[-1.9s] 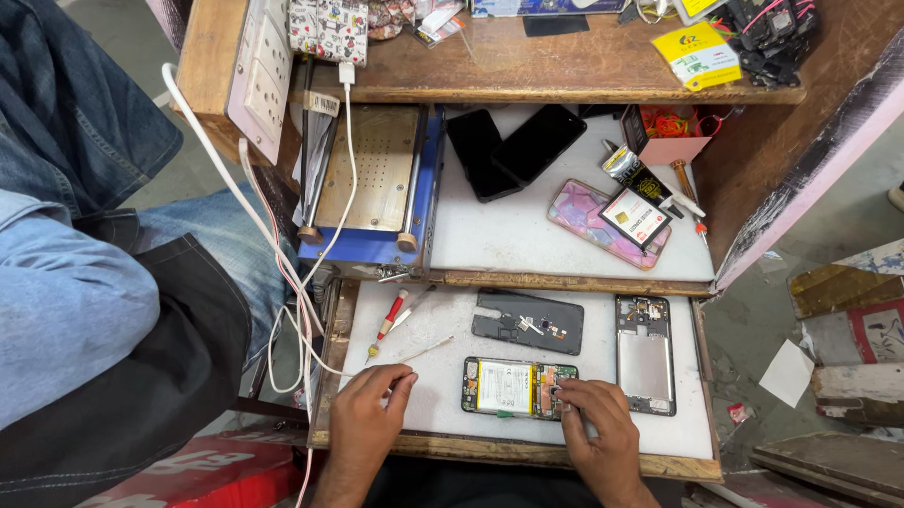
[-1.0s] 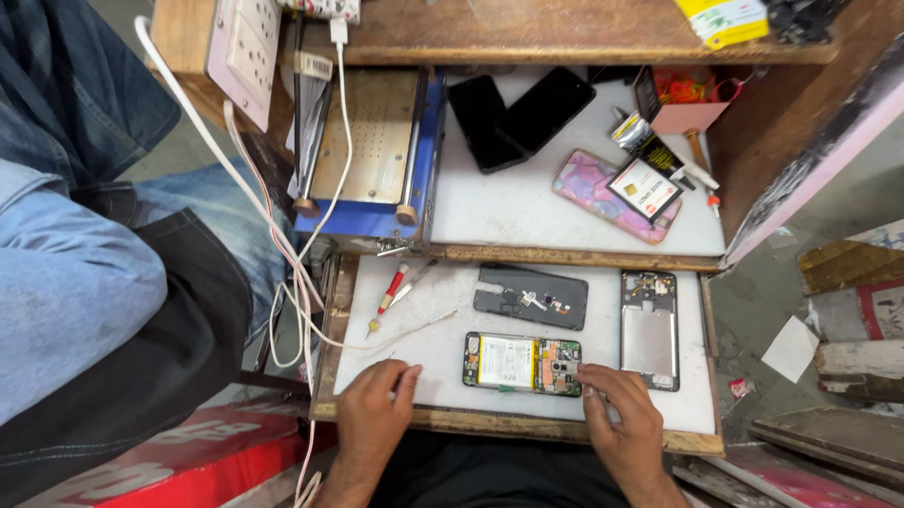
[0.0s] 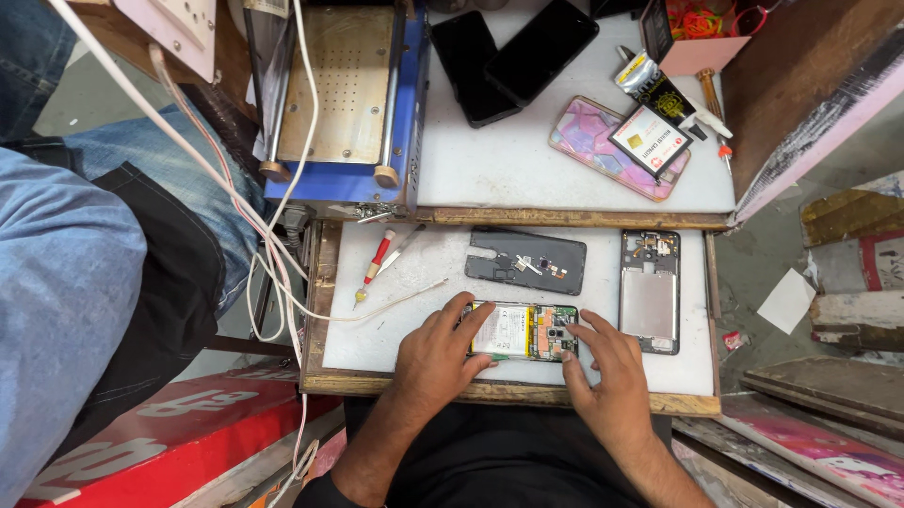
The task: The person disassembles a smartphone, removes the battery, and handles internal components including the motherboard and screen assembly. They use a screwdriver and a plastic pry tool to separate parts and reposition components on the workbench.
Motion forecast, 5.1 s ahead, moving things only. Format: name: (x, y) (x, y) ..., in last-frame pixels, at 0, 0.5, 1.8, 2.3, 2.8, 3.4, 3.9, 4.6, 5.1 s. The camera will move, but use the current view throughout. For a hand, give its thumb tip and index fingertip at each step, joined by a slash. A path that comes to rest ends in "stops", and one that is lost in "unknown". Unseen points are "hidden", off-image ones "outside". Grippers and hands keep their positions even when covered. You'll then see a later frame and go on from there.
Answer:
white phone battery with yellow edges: (504, 329) (507, 345) (506, 333) (505, 334) (508, 332) (424, 258) stops
left hand: (492, 368)/(488, 303) (493, 371)/(494, 313) (493, 342)/(494, 318) (499, 381)/(504, 351) (499, 348)/(497, 343) (427, 294)/(426, 281) (533, 335)/(533, 327) (535, 331)/(534, 325) (493, 323)/(499, 306)
right hand: (570, 358)/(571, 327) (556, 359)/(574, 317) (557, 355)/(564, 321) (537, 367)/(544, 335) (531, 375)/(545, 327) (546, 359)/(557, 322) (547, 358)/(557, 321) (548, 358)/(558, 317) (534, 373)/(545, 335)

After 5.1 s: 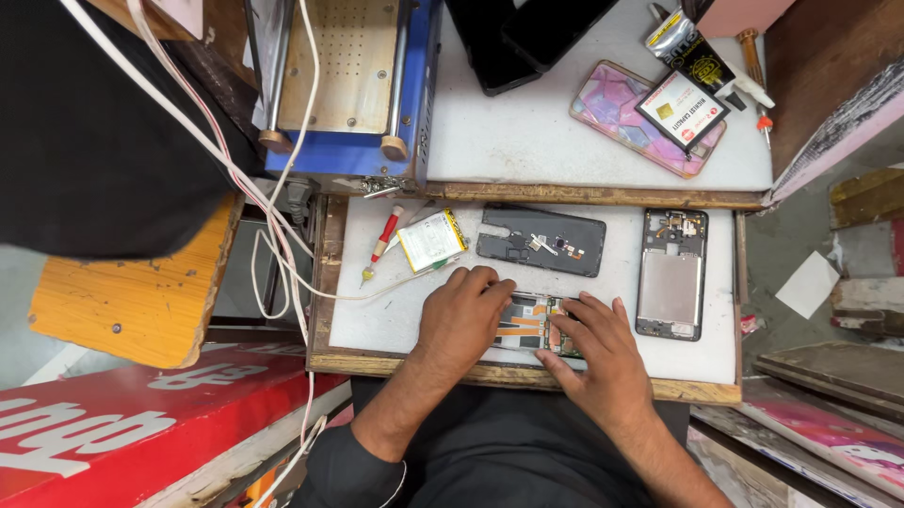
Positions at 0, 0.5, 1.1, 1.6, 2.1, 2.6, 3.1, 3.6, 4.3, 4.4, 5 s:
left hand: (502, 305)/(509, 287) (503, 307)/(511, 291) (535, 309)/(542, 293) (516, 317)/(532, 304) (506, 307)/(519, 303) (512, 306)/(518, 296) (518, 335)/(524, 324) (516, 367)/(520, 352) (541, 322)/(558, 301) (541, 318)/(554, 302) (474, 305)/(495, 294)
right hand: (542, 357)/(555, 318) (540, 356)/(558, 311) (542, 358)/(562, 306) (541, 356)/(561, 302) (540, 359)/(559, 304) (541, 356)/(557, 300) (543, 349)/(556, 299) (543, 350)/(548, 306) (551, 354)/(550, 339) stops

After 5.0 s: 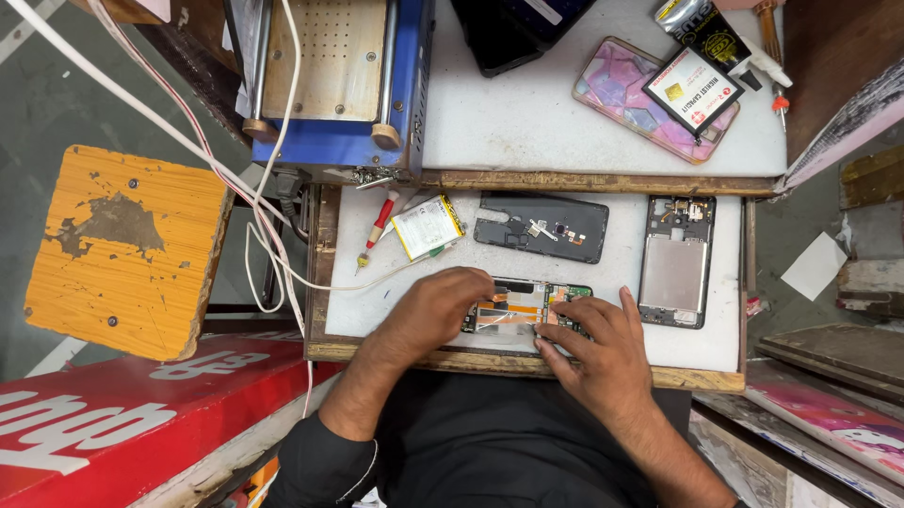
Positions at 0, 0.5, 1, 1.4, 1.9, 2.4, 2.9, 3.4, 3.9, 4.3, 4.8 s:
phone frame with motherboard: (528, 309) (528, 309) (522, 311) (532, 315) (551, 286) (548, 288) (535, 296) (518, 308) (529, 316) (531, 322) (523, 331)
black phone screen panel with silver back: hidden hidden hidden hidden (550, 286) (553, 292) (548, 296) (539, 304) (551, 313) (554, 329) (558, 327)
left hand: (467, 297)/(488, 287) (467, 287)/(471, 277) (498, 355)/(507, 282) (503, 347)/(518, 293) (494, 296)/(536, 290) (497, 314)/(542, 303) (507, 328)/(542, 307) (503, 333)/(534, 326) (507, 336)/(530, 304) (513, 348)/(526, 300) (524, 370)/(510, 307)
right hand: (543, 346)/(543, 330) (545, 346)/(544, 332) (606, 330)/(596, 322) (623, 332)/(617, 314) (601, 312)/(637, 261) (575, 288)/(600, 241) (580, 292)/(602, 258) (585, 281)/(590, 256) (593, 293)/(602, 292) (609, 318)/(620, 314) (607, 353)/(626, 280)

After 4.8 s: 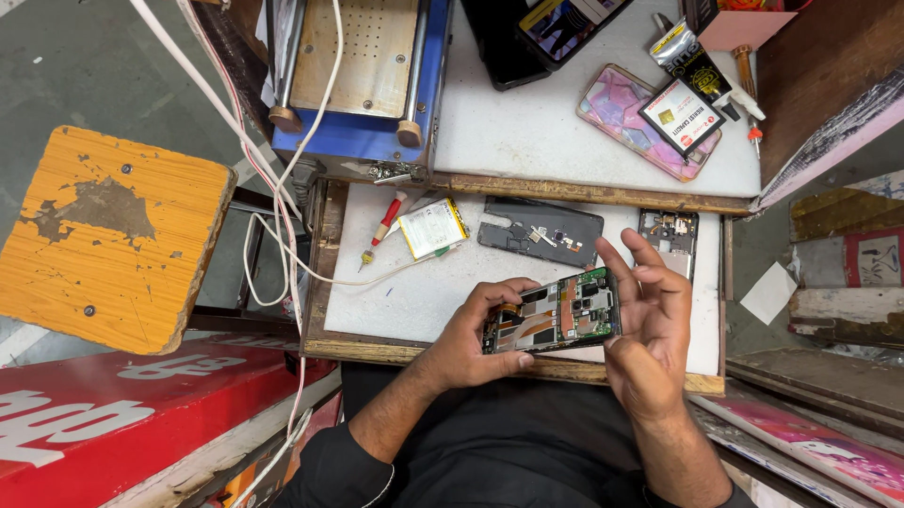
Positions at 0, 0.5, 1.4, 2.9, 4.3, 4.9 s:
phone frame with motherboard: (551, 313) (533, 296) (532, 293) (543, 300) (529, 295) (529, 295)
black phone screen panel with silver back: (569, 320) (574, 317) (594, 323) (666, 328) (639, 325) (539, 313)
left hand: (533, 362)/(519, 302) (517, 348)/(496, 287) (514, 357)/(478, 272) (513, 343)/(533, 293) (573, 428)/(570, 379) (485, 340)/(545, 307)
right hand: (616, 343)/(639, 272) (622, 341)/(675, 267) (622, 369)/(670, 268) (760, 308)/(687, 255) (715, 298)/(662, 249) (602, 299)/(605, 260)

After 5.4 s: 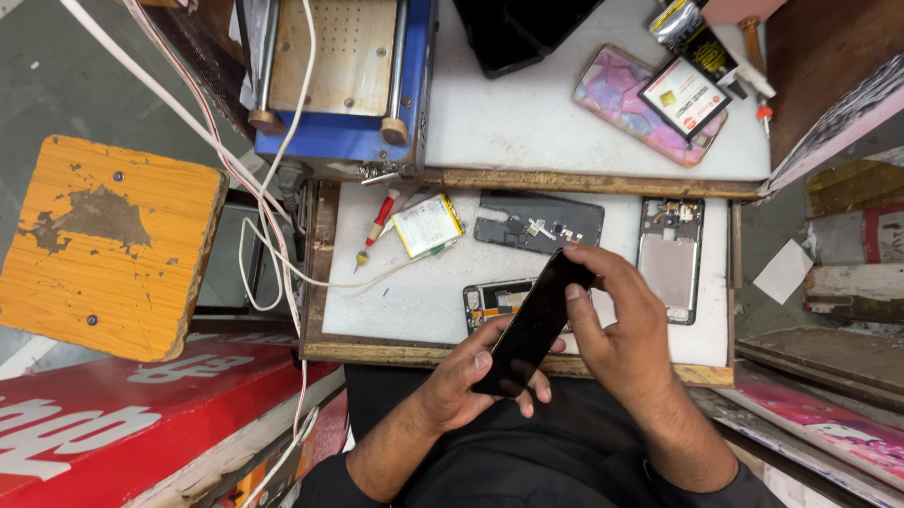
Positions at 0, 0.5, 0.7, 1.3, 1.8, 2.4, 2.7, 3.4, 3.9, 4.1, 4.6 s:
black phone screen panel with silver back: (534, 325) (538, 326) (512, 343) (512, 382) (506, 386) stops
left hand: (483, 351)/(537, 314) (426, 344)/(521, 312) (490, 405)/(474, 284) (498, 356)/(542, 325) (499, 360)/(549, 322) (507, 363)/(545, 328) (508, 368)/(548, 333) (501, 367)/(540, 339) (498, 362)/(536, 337) (502, 366)/(536, 337) (505, 375)/(535, 336)
right hand: (574, 287)/(574, 251) (597, 292)/(587, 254) (569, 328)/(560, 298) (535, 336)/(531, 314) (536, 337)/(532, 323) (551, 329)/(537, 320) (554, 328)/(539, 324) (553, 336)/(536, 332) (551, 343)/(535, 327) (557, 339)/(539, 324) (556, 339)/(538, 335)

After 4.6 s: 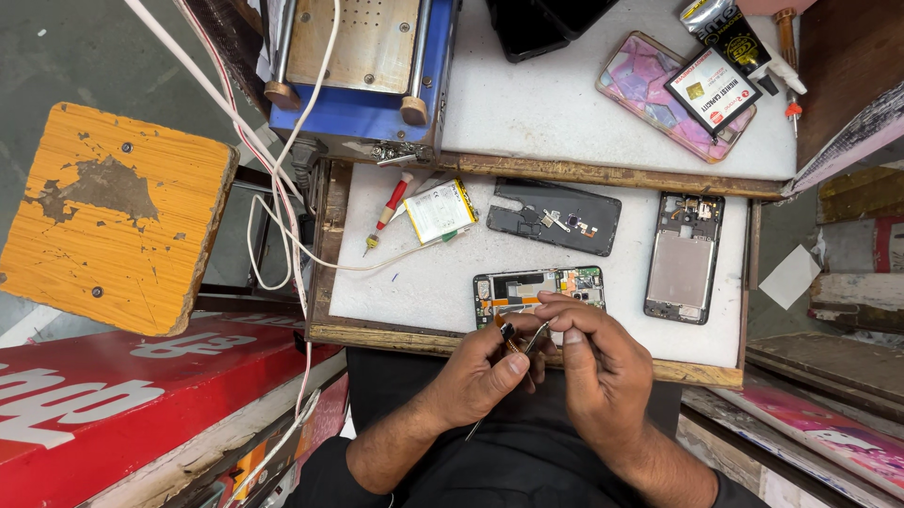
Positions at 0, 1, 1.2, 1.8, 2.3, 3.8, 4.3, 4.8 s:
black phone screen panel with silver back: (517, 370) (517, 368) (514, 368) (482, 324) (437, 291) (397, 302) stops
left hand: (519, 361)/(549, 324) (525, 363)/(545, 327) (525, 363)/(543, 326) (471, 333)/(475, 258) (405, 304)/(396, 272) (388, 330)/(370, 297) (386, 319)/(375, 300) (375, 303)/(366, 293)
right hand: (573, 327)/(555, 322) (562, 331)/(558, 327) (556, 332)/(556, 328) (474, 329)/(494, 307) (432, 280)/(447, 265) (387, 309)/(387, 282) (385, 310)/(385, 286) (388, 306)/(380, 284)

